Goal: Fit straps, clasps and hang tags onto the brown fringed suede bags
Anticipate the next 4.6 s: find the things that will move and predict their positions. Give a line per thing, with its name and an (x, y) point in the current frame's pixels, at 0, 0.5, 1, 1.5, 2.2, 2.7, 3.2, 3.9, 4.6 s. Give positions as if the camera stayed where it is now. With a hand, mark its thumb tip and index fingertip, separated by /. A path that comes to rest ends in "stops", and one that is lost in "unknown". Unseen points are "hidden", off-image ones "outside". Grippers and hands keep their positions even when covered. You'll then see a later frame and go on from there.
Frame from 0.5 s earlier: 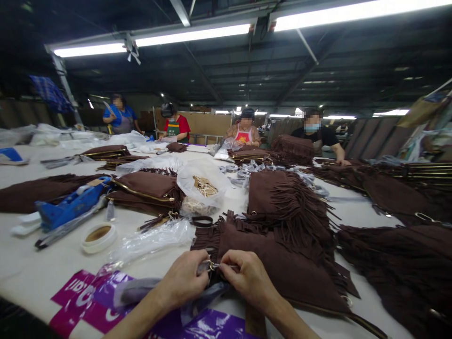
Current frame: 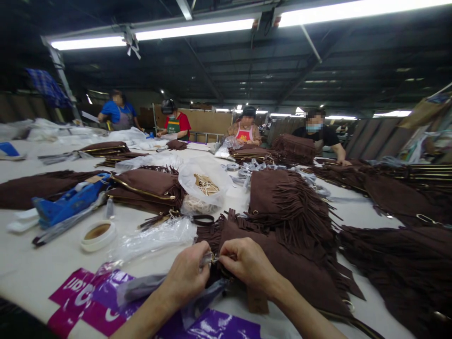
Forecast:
brown cardboard hang tag: (257, 299) (258, 293) (256, 293) (257, 299) (246, 285) (241, 281) (240, 282) (235, 268) (213, 291)
brown fringed suede bag: (290, 270) (288, 270) (284, 271) (291, 273) (313, 278) (302, 274) (299, 274) (304, 275) (300, 269)
left hand: (204, 264)/(207, 265) (204, 263)/(213, 257) (205, 258)/(216, 246) (207, 271)/(207, 269) (210, 237)/(208, 248) (217, 250)/(216, 259) (218, 248)/(217, 258) (215, 245)/(209, 251) (205, 241)/(201, 243)
right hand: (225, 258)/(219, 264) (217, 260)/(216, 263) (213, 263)/(215, 266) (212, 255)/(220, 264) (214, 250)/(211, 256) (216, 244)/(214, 252) (216, 243)/(215, 253) (219, 251)/(219, 251) (218, 288)/(204, 278)

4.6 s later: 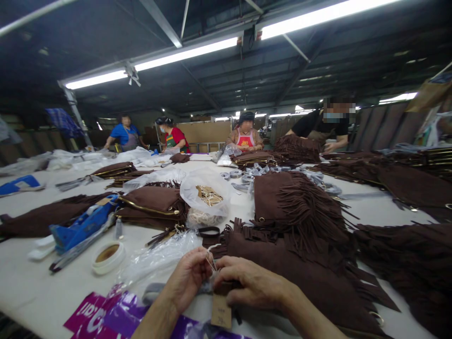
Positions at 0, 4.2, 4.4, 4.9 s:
brown fringed suede bag: (304, 281) (309, 258) (326, 272) (338, 278)
left hand: (210, 255)/(207, 258) (212, 263)/(227, 258) (214, 264)/(230, 253) (215, 261)/(229, 250)
right hand: (227, 306)/(211, 295) (309, 243)/(299, 238) (326, 241)/(311, 233) (253, 285)/(256, 286)

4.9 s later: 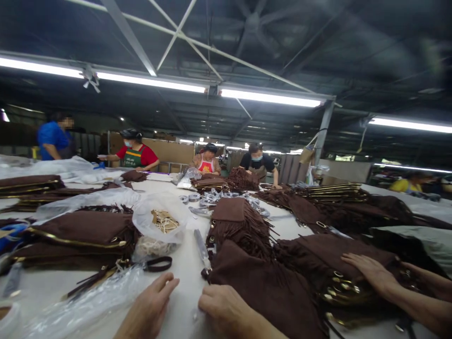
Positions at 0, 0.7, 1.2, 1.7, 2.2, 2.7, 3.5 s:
brown fringed suede bag: (265, 290) (232, 288) (227, 290) (229, 295) (230, 293) (227, 287) (221, 277)
left hand: (162, 298)/(180, 281) (169, 313)/(170, 322) outside/(214, 303) (200, 291)/(209, 289) (205, 301)/(208, 297) unknown
right hand: (200, 317)/(203, 317) (304, 318)/outside (248, 305)/(249, 309) (244, 279)/(244, 284) (240, 289)/(238, 294) (153, 276)/(151, 290) (143, 280)/(142, 279)

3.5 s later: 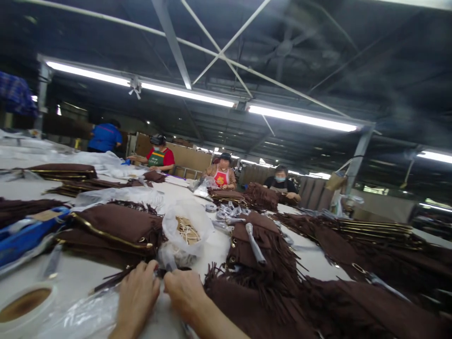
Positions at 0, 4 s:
bunch of coiled plastic-wrapped straps: (227, 215) (267, 226)
right hand: (167, 290)/(165, 288) (281, 233)/(283, 233)

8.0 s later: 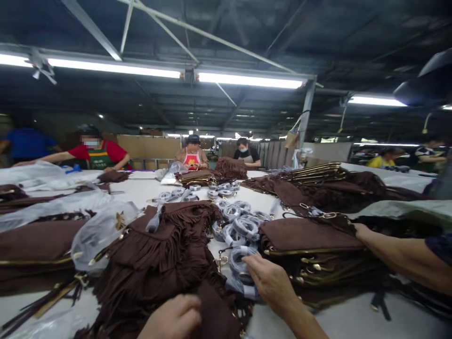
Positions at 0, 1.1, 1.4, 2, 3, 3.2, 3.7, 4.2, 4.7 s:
brown fringed suede bag: (208, 315) (209, 335) outside outside outside outside outside outside outside
coiled plastic-wrapped strap with gold clasps: (244, 285) (213, 306) outside outside outside outside (234, 335) outside outside
left hand: (188, 325)/(203, 321) (223, 275)/(219, 267) (226, 294)/(230, 292) (233, 313)/(245, 311) outside outside (145, 317)/outside (142, 314)/(135, 333) outside
right hand: (249, 263)/(241, 262) (241, 295)/(245, 322) (246, 312)/(251, 334) (247, 332)/outside (312, 279)/(299, 275) (282, 303)/(272, 310) outside outside outside

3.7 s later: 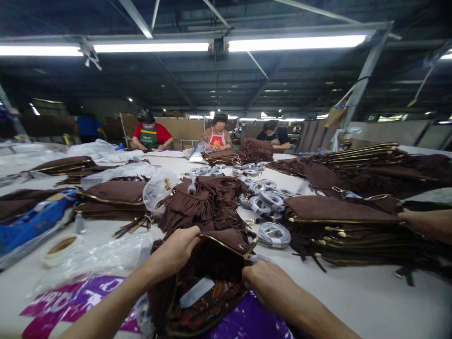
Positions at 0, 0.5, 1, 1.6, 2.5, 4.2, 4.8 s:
brown fringed suede bag: (201, 281) (200, 279) (205, 279) (207, 274) (207, 277) (198, 268) (203, 277)
coiled plastic-wrapped strap with gold clasps: (260, 264) (229, 281) (192, 301) (190, 300) (189, 306) hidden hidden
left hand: (201, 237)/(195, 248) (196, 238)/(193, 247) (181, 285)/(186, 278) (177, 276)/(179, 267) (174, 275)/(183, 254) (217, 295)/(208, 311) (220, 294)/(213, 306)
right hand: (256, 278)/(249, 287) (211, 292)/(204, 301) (202, 285)/(195, 297) (195, 290)/(193, 304) (190, 287)/(191, 300) (210, 266)/(210, 277) (223, 288)/(219, 303)

